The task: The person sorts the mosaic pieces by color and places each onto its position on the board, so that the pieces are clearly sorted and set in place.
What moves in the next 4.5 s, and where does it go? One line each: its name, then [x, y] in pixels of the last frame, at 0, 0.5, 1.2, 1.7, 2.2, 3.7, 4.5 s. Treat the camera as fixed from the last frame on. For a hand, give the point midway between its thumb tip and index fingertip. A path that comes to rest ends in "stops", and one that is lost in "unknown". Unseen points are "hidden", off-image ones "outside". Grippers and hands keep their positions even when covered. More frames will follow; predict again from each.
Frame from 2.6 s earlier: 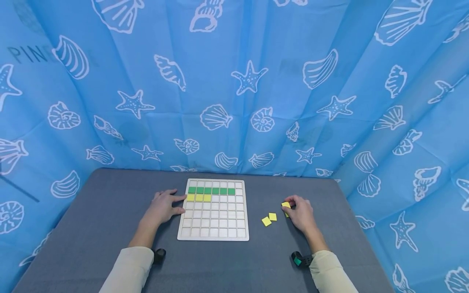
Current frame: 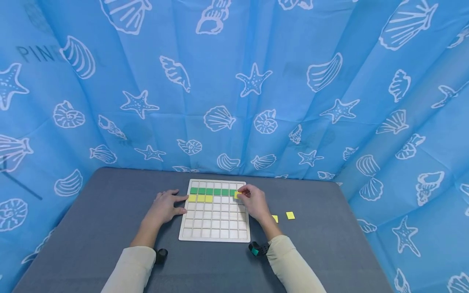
yellow square tile: [237, 195] [226, 196] [217, 197] stops
right hand: [242, 194] [231, 195] [221, 197] [221, 199] [220, 201] [233, 197] [255, 199]

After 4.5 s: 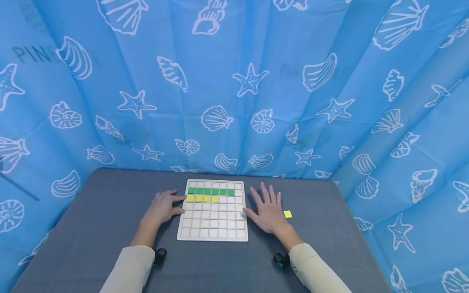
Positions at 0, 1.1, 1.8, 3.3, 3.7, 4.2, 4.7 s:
yellow square tile: [288, 214] [288, 214] [288, 214] [275, 205] [264, 201] [250, 198] [238, 197]
right hand: [252, 199] [283, 204] [292, 210] [279, 206] [268, 201] [255, 197] [244, 196]

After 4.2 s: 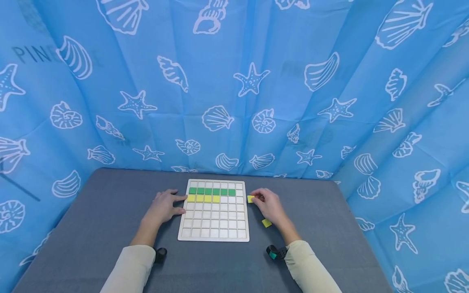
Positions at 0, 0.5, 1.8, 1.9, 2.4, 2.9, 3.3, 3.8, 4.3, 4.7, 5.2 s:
yellow square tile: [251, 199] [239, 197] [223, 199] stops
right hand: [256, 197] [245, 196] [229, 199] [228, 200] [229, 196] [231, 192] [234, 194] [247, 196] [261, 199] [274, 204] [277, 210]

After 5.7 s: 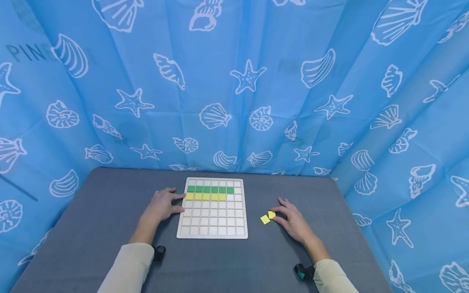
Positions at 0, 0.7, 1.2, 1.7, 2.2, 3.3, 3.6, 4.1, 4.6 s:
yellow square tile: [271, 215] [274, 211] [267, 203] [256, 200] [245, 196] [230, 196] stops
right hand: [277, 215] [278, 212] [272, 203] [261, 198] [249, 195] [236, 195] [235, 198] [233, 194] [235, 192]

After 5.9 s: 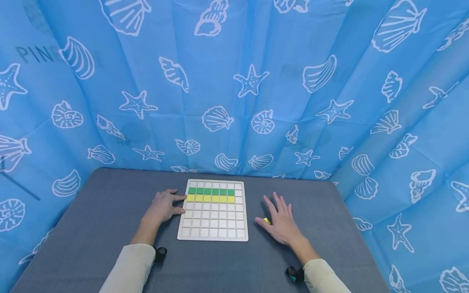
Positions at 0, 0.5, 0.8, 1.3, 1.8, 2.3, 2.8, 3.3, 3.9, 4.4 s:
yellow square tile: [266, 221] [266, 221] [266, 221] [267, 222] [269, 215] [263, 208] [253, 202] [242, 198] [239, 198] hidden
right hand: [265, 208] [270, 214] [270, 220] [271, 224] [273, 217] [268, 207] [258, 202] [247, 197] [244, 197] unknown

